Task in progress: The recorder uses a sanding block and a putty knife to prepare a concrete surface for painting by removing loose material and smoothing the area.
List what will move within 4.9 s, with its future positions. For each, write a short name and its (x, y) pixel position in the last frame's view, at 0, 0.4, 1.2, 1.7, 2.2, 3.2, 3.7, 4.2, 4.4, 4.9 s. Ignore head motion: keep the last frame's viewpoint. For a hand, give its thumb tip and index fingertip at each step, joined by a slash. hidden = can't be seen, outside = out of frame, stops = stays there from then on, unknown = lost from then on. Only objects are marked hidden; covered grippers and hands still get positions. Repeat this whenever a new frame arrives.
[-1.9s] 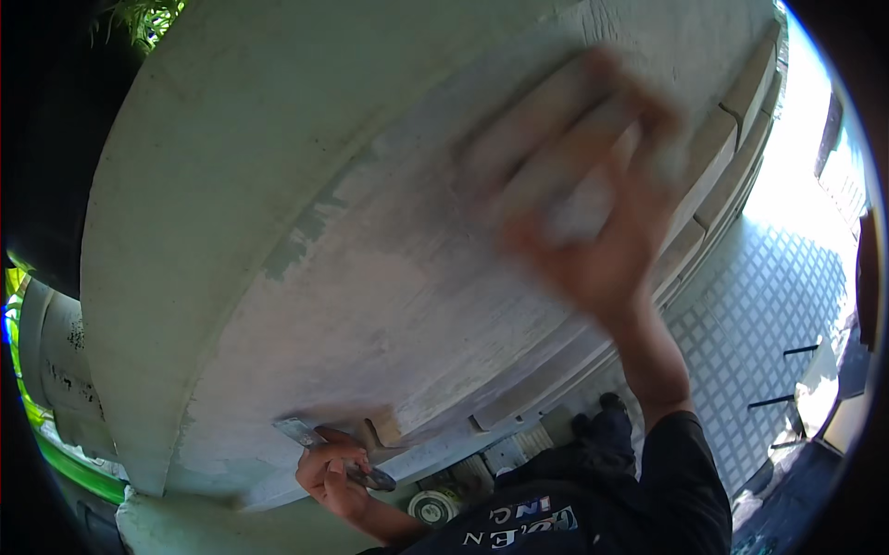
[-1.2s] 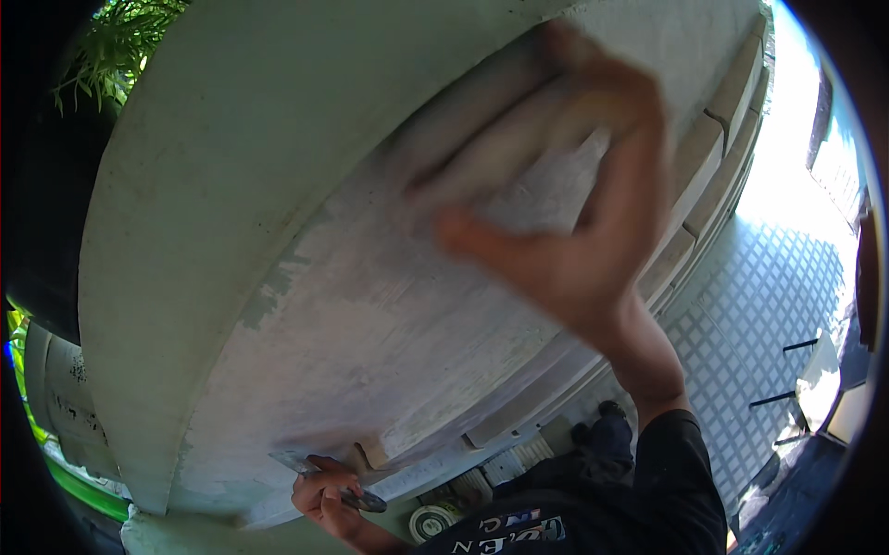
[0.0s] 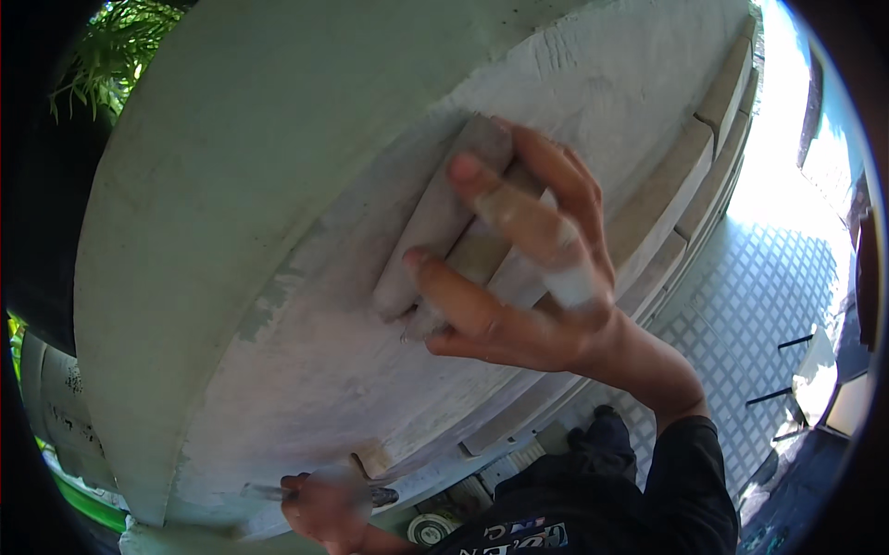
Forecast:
rolled gray sandpaper: (456, 229) (523, 176) (676, 52) (573, 120) (675, 20) (686, 10) (638, 54) (693, 20) (695, 22) (647, 91)
metal putty knife: (317, 494) (291, 505) (300, 488) (293, 490) (295, 497) (295, 494) (295, 503) (289, 496) (286, 489) (293, 494)
left hand: (332, 508)/(329, 502) (311, 522)/(295, 532) (348, 460)/(357, 454) (327, 469)/(330, 455) (327, 467)/(331, 453) (327, 464)/(328, 448) (326, 470)/(327, 453) (322, 465)/(321, 448) (320, 463)/(322, 447) (328, 464)/(328, 449)
right hand: (474, 223)/(501, 151) (509, 202)/(538, 130) (617, 108)/(648, 49) (556, 141)/(602, 65) (631, 59)/(656, 17) (645, 45)/(670, 6) (626, 68)/(653, 17) (687, 41)/(693, 11) (696, 45)/(695, 14) (609, 127)/(634, 61)

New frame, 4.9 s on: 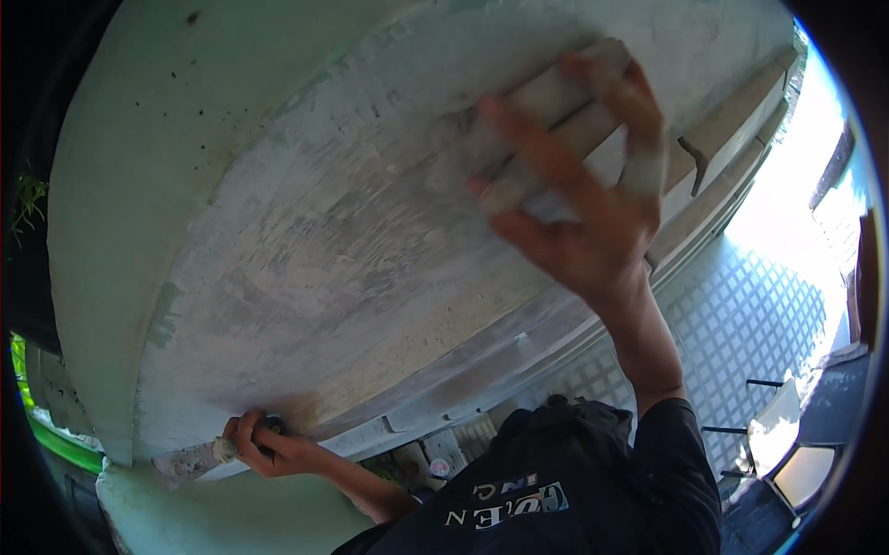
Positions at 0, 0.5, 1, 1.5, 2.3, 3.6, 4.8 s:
rolled gray sandpaper: (549, 125) (562, 133) (532, 157) (353, 270) (435, 193) (360, 267) (412, 448)
metal putty knife: (219, 450) (218, 456) (220, 453) (227, 456) (226, 458) (226, 455) (375, 385)
left hand: (249, 428)/(250, 415) (248, 429)/(249, 415) (252, 429)/(252, 416) (259, 433)/(259, 420) (262, 430)/(258, 415) (259, 430)/(255, 416) (464, 429)/(432, 393)
right hand: (494, 166)/(518, 87) (516, 190)/(565, 116) (466, 220)/(502, 150) (338, 321)/(319, 292) (390, 269)/(373, 222) (359, 298)/(328, 267) (421, 484)/(410, 432)

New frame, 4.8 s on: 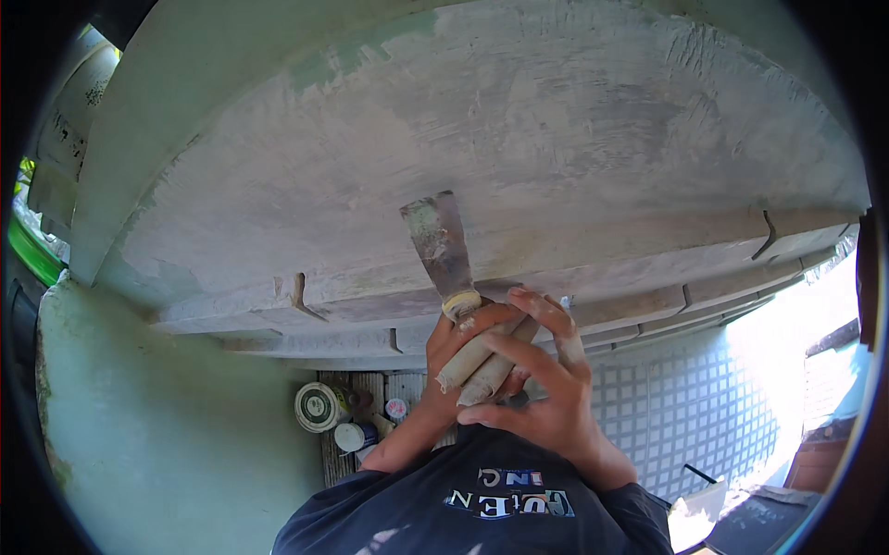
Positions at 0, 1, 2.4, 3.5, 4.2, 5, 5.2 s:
rolled gray sandpaper: (486, 358) (473, 341) (459, 347) (457, 342) (471, 346) (457, 349) (462, 346)
metal putty knife: (453, 282) (550, 244) (522, 229) (528, 217) (528, 222) (491, 219) (499, 210)
left hand: (524, 362)/(512, 312) (516, 358)/(505, 323) (501, 352)/(484, 322) (505, 354)/(488, 322) (517, 357)/(499, 322) (506, 354)/(477, 328) (511, 356)/(483, 327)
right hand: (472, 404)/(499, 338) (562, 212)/(542, 193) (546, 152)/(521, 156) (553, 147)/(524, 155) (554, 149)/(524, 157) (517, 179)/(478, 208) (521, 170)/(482, 200)

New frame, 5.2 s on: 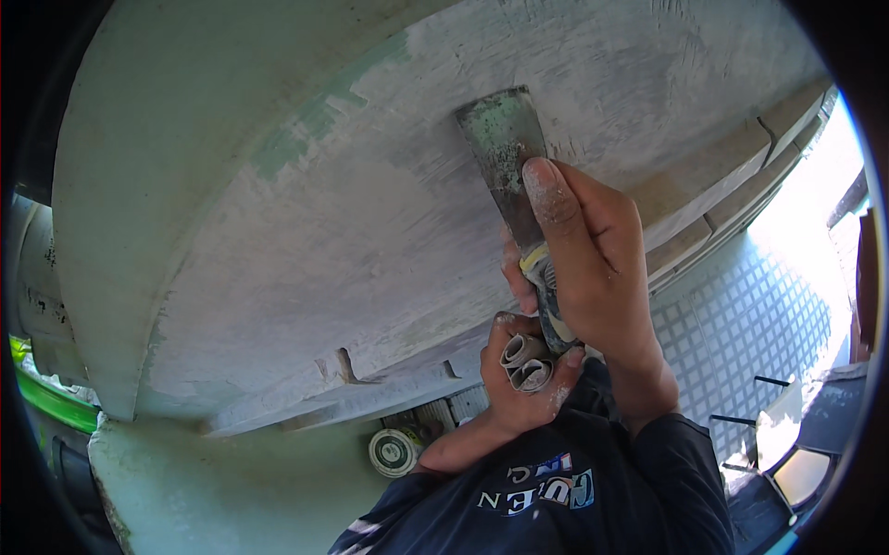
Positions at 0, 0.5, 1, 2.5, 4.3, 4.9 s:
rolled gray sandpaper: (526, 362) (534, 361) (540, 362) (518, 344) (518, 350) (511, 345)
metal putty knife: (526, 226) (532, 230) (536, 234) (474, 211) (462, 222) (458, 217)
left hand: (576, 354)/(540, 337) (583, 348)/(545, 328) (584, 346)/(549, 331) (576, 328)/(534, 319) (571, 331)/(521, 301) (571, 334)/(527, 295)
right hand: (537, 178)/(504, 220) (542, 172)/(510, 223) (548, 176)/(513, 225) (467, 138)/(453, 210) (445, 146)/(445, 219) (441, 140)/(437, 213)

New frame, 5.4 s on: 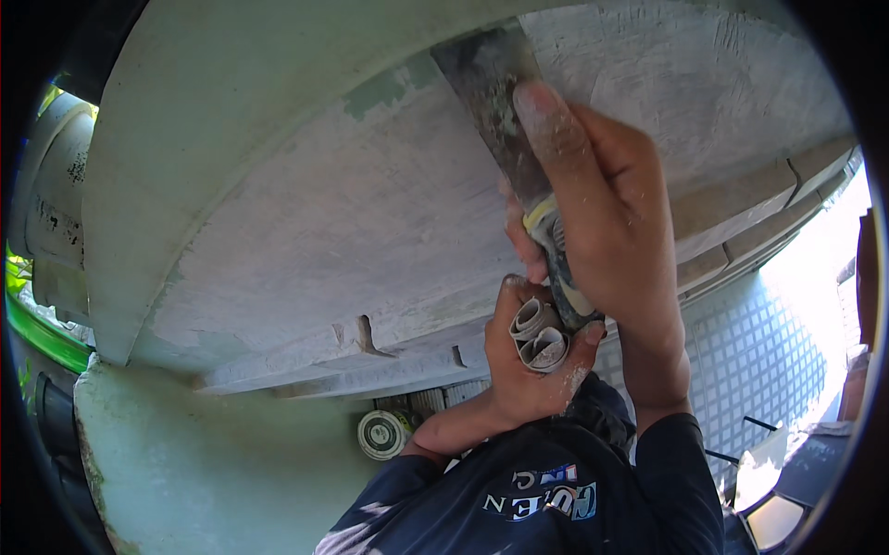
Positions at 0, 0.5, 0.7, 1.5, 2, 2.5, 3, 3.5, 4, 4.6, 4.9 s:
metal putty knife: (528, 180) (534, 182) (535, 202) (540, 194) (538, 192) (539, 182) (541, 177) (544, 185) (528, 193) (522, 190) (525, 186)
left hand: (598, 327)/(555, 301) (597, 330)/(558, 309) (600, 336)/(561, 314) (606, 331)/(569, 309) (598, 334)/(563, 313) (599, 333)/(564, 312) (600, 330)/(565, 304) (603, 330)/(571, 302) (597, 332)/(567, 295) (596, 334)/(568, 286) (598, 329)/(571, 283)
right hand: (537, 109)/(508, 184) (538, 110)/(513, 188) (537, 121)/(517, 201) (541, 113)/(519, 190) (544, 117)/(515, 208) (550, 104)/(513, 202) (548, 108)/(514, 193) (558, 104)/(517, 196) (538, 116)/(508, 208) (527, 110)/(501, 206) unknown

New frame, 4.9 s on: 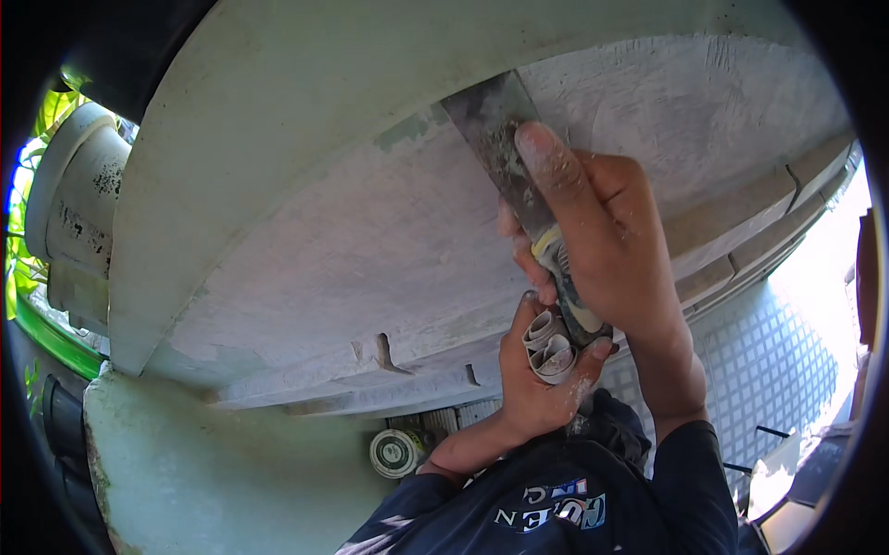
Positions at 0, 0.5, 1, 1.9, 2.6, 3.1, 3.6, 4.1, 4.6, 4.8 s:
rolled gray sandpaper: (549, 347) (552, 339) (545, 354) (534, 344) (538, 342) (535, 350) (552, 338) (555, 355) (550, 355) (553, 368)
metal putty knife: (534, 211) (539, 206) (532, 229) (525, 210) (521, 204) (522, 217) (535, 204) (542, 235) stops
left hand: (606, 342)/(580, 299) (603, 344)/(579, 301) (596, 352)/(573, 308) (593, 349)/(567, 308) (595, 346)/(565, 310) (591, 346)/(564, 312) (604, 337)/(579, 300) (605, 351)/(580, 325) (596, 353)/(556, 316) (597, 354)/(551, 320)

